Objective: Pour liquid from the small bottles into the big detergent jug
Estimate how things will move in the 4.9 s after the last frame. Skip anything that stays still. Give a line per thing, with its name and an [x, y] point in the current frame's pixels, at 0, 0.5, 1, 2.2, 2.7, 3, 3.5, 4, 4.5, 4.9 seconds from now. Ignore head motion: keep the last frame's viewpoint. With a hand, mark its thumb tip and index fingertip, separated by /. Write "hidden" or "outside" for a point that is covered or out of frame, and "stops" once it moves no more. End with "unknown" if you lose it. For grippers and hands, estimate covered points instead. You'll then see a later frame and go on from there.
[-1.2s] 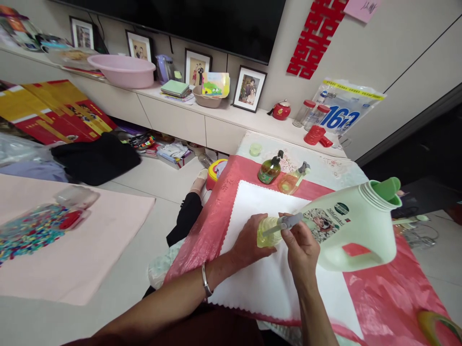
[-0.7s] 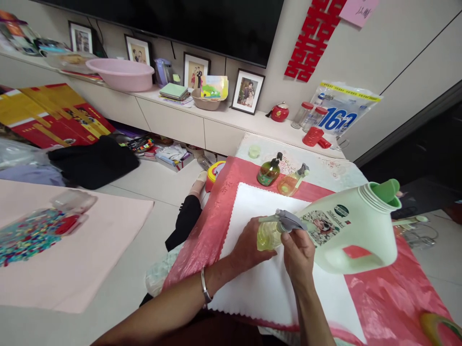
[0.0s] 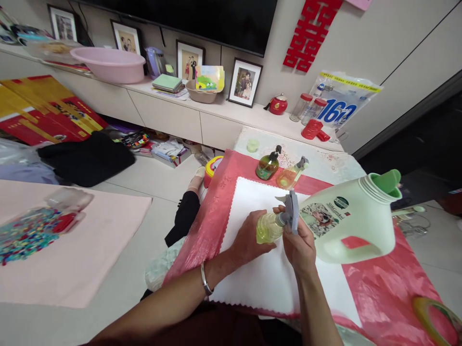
gray trigger spray head: [291, 210] [291, 212] [292, 214] [295, 217] [290, 218] [290, 222] [281, 216] stops
left hand: [276, 247]/[266, 213] [275, 246]/[266, 213] [277, 245]/[266, 213] [275, 247]/[266, 212] [282, 240]/[270, 211] [281, 226]/[278, 216] [276, 224]/[279, 206] [273, 226]/[274, 213] [270, 222]/[266, 206] [270, 224]/[267, 208]
right hand: [284, 227]/[281, 211] [282, 224]/[280, 211] [278, 225]/[282, 217] [281, 223]/[286, 209] [273, 220]/[288, 203] [275, 220]/[289, 205] [280, 238]/[294, 209] [281, 224]/[296, 202] [277, 223]/[298, 200] [272, 223]/[294, 198]

